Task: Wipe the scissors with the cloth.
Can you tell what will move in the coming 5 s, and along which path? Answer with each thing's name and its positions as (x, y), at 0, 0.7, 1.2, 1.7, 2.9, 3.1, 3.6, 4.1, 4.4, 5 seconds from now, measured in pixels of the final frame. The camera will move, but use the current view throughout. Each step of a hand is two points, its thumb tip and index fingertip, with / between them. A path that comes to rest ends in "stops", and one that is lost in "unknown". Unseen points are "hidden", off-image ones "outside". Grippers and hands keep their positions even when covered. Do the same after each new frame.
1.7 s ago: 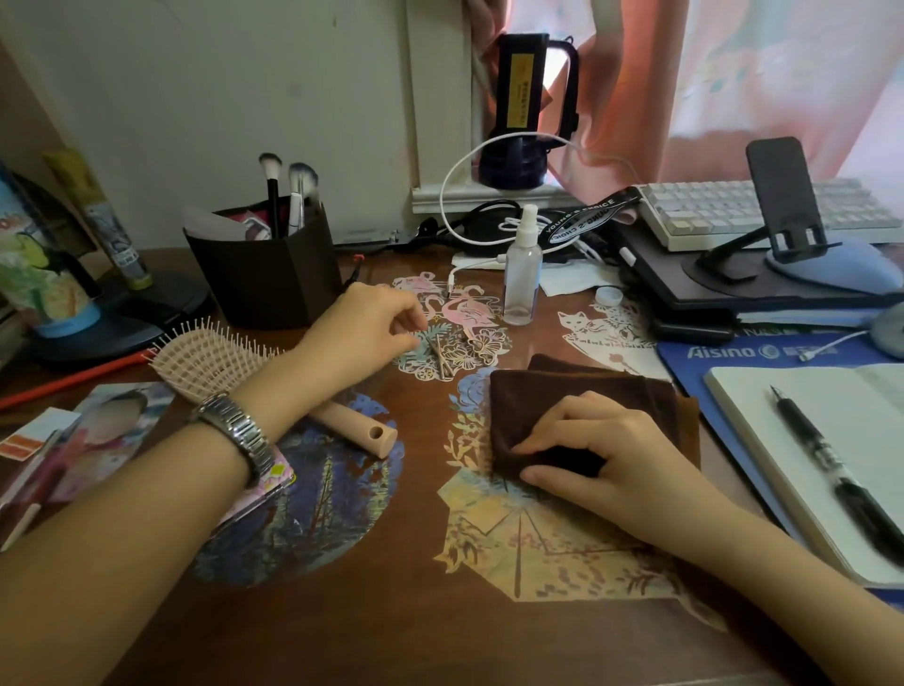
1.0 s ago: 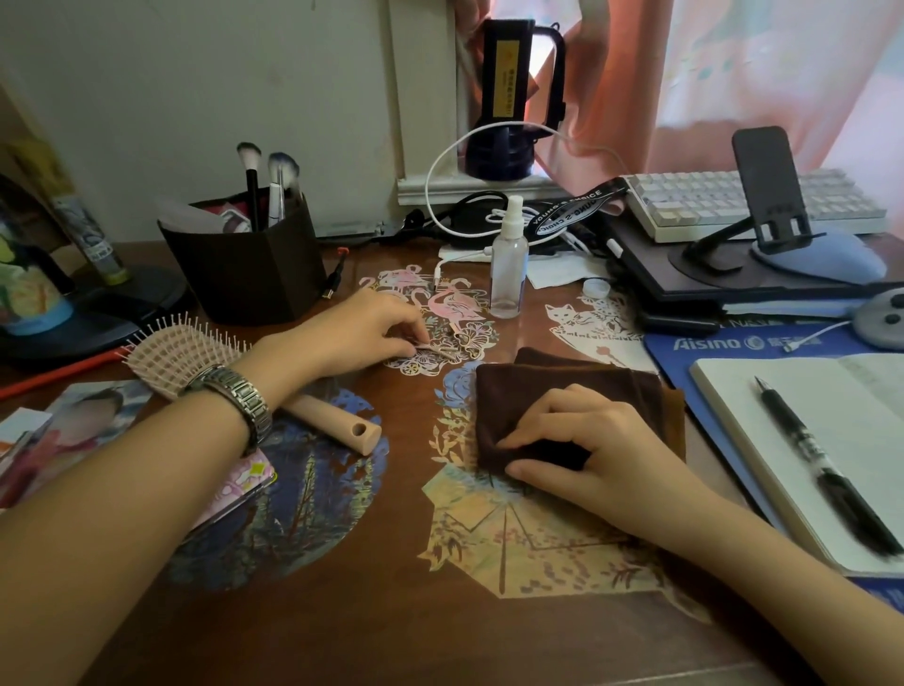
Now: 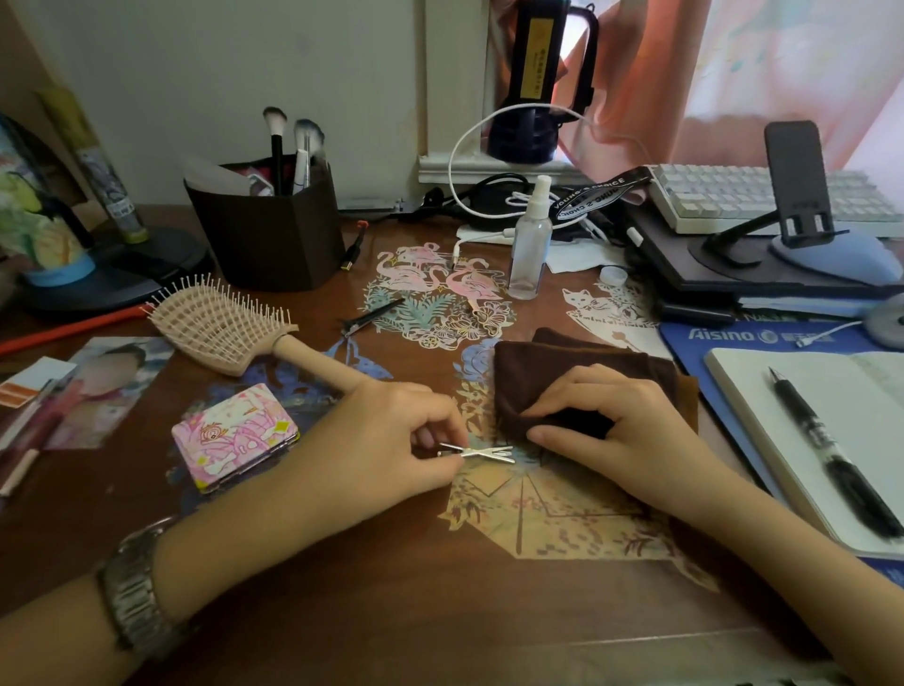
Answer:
silver X-shaped hair clip: (479, 453) (486, 443) (501, 443) hidden (468, 454) (468, 471) (471, 470) (466, 463) (464, 460) (489, 450)
left hand: (466, 462)/(472, 447) (470, 454)/(475, 429) (509, 450)/(495, 411) (520, 449)/(507, 398) (444, 438)/(451, 443) (448, 442)/(449, 439) (461, 490)/(460, 465) (440, 449)/(457, 446) (460, 483)/(453, 456) (480, 452)/(476, 449)

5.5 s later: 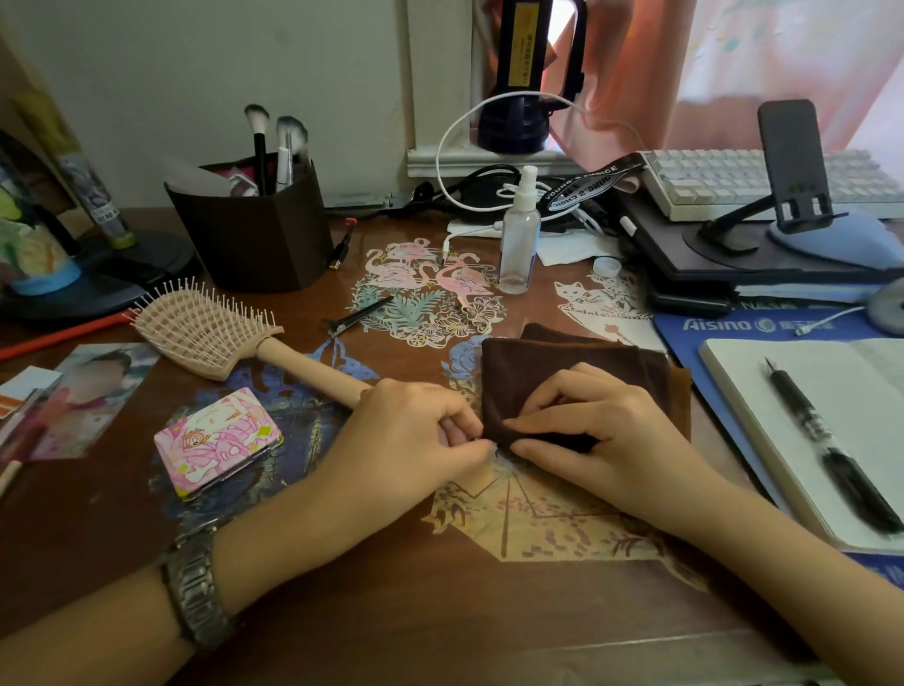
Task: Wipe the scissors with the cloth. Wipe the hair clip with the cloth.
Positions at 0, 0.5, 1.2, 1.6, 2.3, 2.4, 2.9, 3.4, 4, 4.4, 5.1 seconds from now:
silver X-shaped hair clip: hidden hidden (435, 437) (380, 326) (379, 309) (384, 316) (385, 323) hidden hidden hidden (373, 322)
silver heart-shaped hair clip: hidden hidden hidden (464, 314) (464, 314) (464, 314) (464, 314) (464, 314) (469, 315) (465, 302) (437, 447)
left hand: (495, 443)/(483, 437) (496, 442)/(482, 432) (410, 444)/(405, 430) (364, 345)/(349, 339) (365, 318)/(363, 305) (369, 321)/(365, 311) (371, 327)/(365, 311) (441, 311)/(445, 289) (466, 314)/(479, 306) (458, 305)/(465, 293) (407, 467)/(412, 444)

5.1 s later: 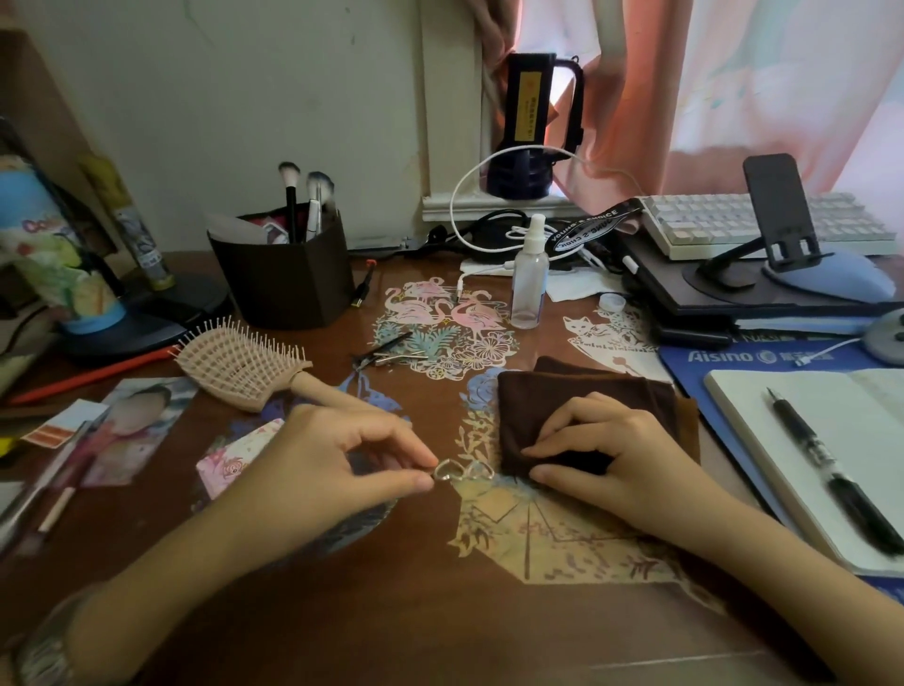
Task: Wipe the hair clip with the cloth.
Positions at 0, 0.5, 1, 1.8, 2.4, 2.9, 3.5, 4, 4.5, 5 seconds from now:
silver heart-shaped hair clip: (463, 471) (496, 488) (491, 487) (508, 476) (505, 478) (503, 480) (483, 483) (484, 505) (486, 504) (500, 479)
left hand: (436, 490)/(441, 469) (478, 505)/(476, 491) (472, 505)/(463, 494) (498, 479)/(489, 479) (516, 471)/(508, 467) (486, 485)/(483, 483) (462, 492)/(459, 498) (446, 488)/(443, 506) (467, 517)/(462, 513) (490, 480)/(484, 481)

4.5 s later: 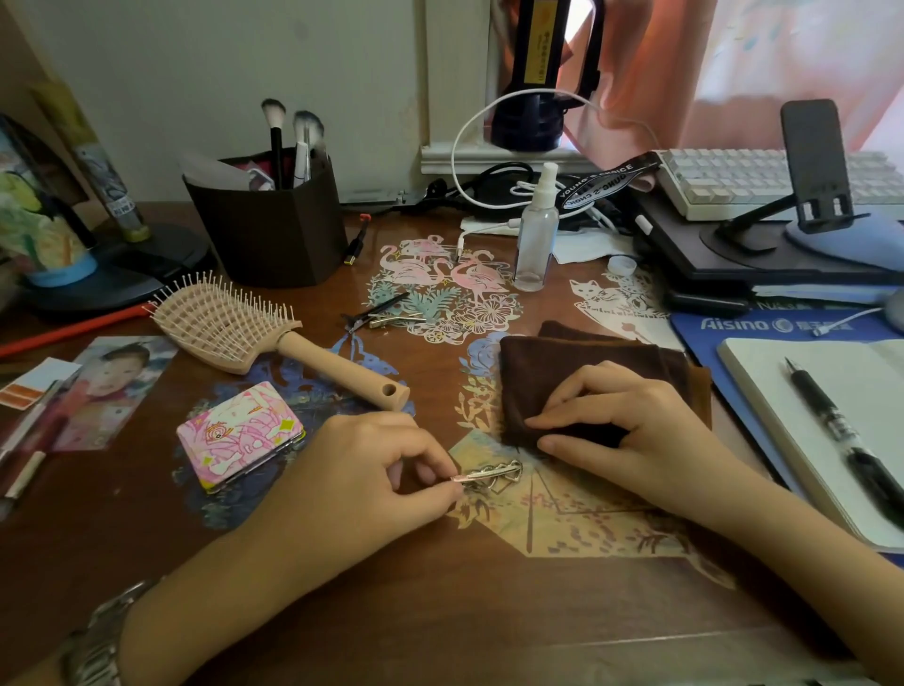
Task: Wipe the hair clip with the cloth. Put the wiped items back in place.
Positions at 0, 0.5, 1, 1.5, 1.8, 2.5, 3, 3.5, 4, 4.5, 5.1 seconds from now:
silver heart-shaped hair clip: (489, 475) (503, 449) (502, 450) (502, 451) (456, 477) (468, 453) (467, 450) (445, 384) (428, 336) (428, 339) (413, 341)
left hand: (468, 490)/(462, 485) (492, 450)/(485, 451) (515, 440)/(505, 436) (486, 461)/(483, 460) (431, 496)/(426, 492) (442, 466)/(454, 462) (466, 481)/(450, 449) (430, 404)/(418, 398) (415, 334)/(406, 332) (411, 337)/(404, 325) (530, 378)/(523, 327)
right hand: (546, 440)/(524, 421) (546, 442)/(523, 423) (544, 441)/(519, 419) (546, 445)/(524, 425) (543, 444)/(520, 426) (546, 445)/(523, 427) (544, 444)/(522, 426) (543, 447)/(524, 427) (544, 446)/(523, 423) (544, 446)/(522, 424) (686, 381)/(689, 353)

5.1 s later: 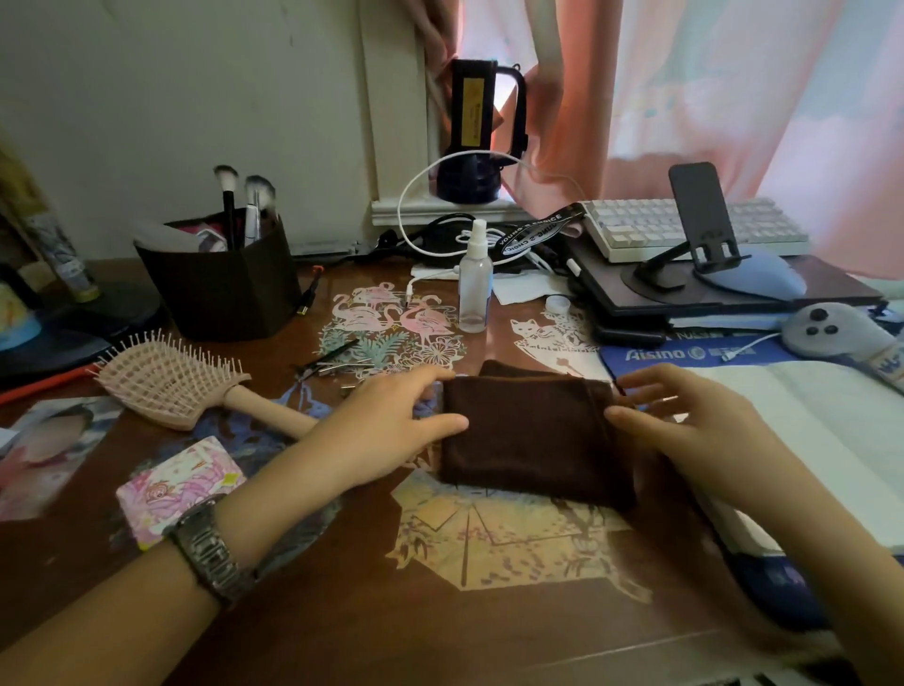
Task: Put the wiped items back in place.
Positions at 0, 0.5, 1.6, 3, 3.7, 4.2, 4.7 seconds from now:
folded dark brown cloth: (534, 436) (538, 433) (544, 432) (544, 429) (551, 379) (548, 377) (543, 379)
left hand: (467, 417)/(462, 369) (471, 398)/(480, 369) (495, 381)/(509, 353) (486, 412)/(500, 376) (496, 382)/(487, 348) (484, 366)/(475, 347) (332, 324)/(356, 321)
right hand: (605, 410)/(608, 385) (575, 416)/(573, 371) (604, 400)/(603, 372) (596, 432)/(591, 391) (597, 382)/(583, 346) (599, 361)/(600, 348) (519, 314)/(535, 317)

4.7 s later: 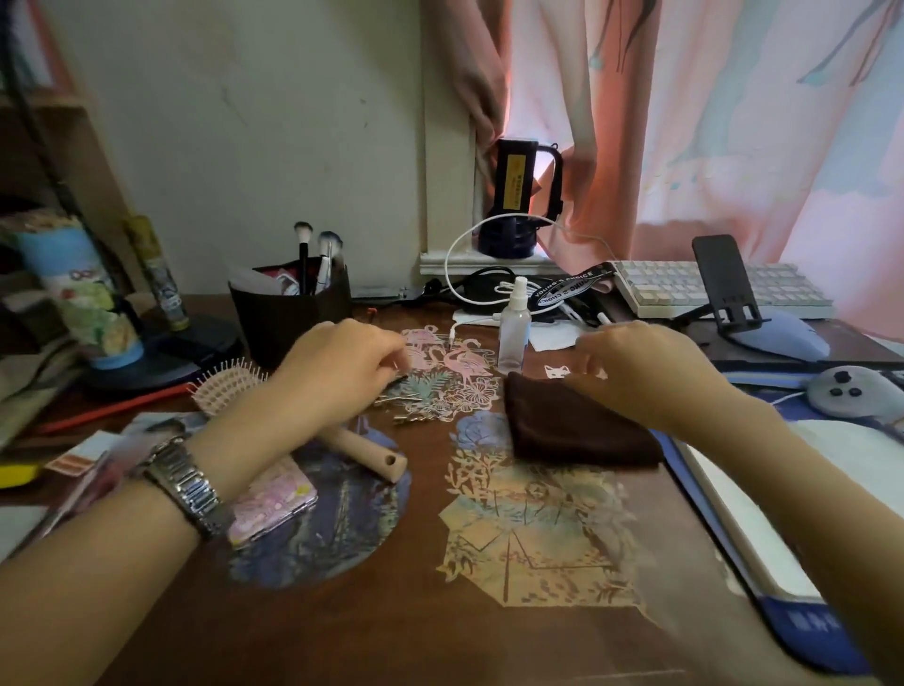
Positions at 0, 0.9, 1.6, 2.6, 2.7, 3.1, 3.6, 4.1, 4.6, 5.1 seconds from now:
pink cartoon compact mirror: (268, 501) (258, 497) (279, 523) (290, 513) (291, 510) (297, 514) (290, 513) (289, 502) (369, 387) (391, 345)
left hand: (398, 362)/(416, 360) (266, 536)/(255, 463) (271, 569)/(283, 466) (261, 548)/(266, 457) (253, 526)/(261, 450) (267, 488)/(285, 444) (256, 488)/(271, 463) (261, 486)/(278, 464) (305, 414)/(315, 406) (325, 399)/(327, 395)
right hand: (558, 362)/(572, 365) (298, 481)/(295, 479) (300, 491)/(276, 476) (322, 474)/(303, 467) (329, 477)/(312, 469) (345, 527)/(327, 490) (266, 567)/(285, 460) (272, 545)/(294, 461) (361, 419)/(370, 355) (382, 368)/(391, 323)

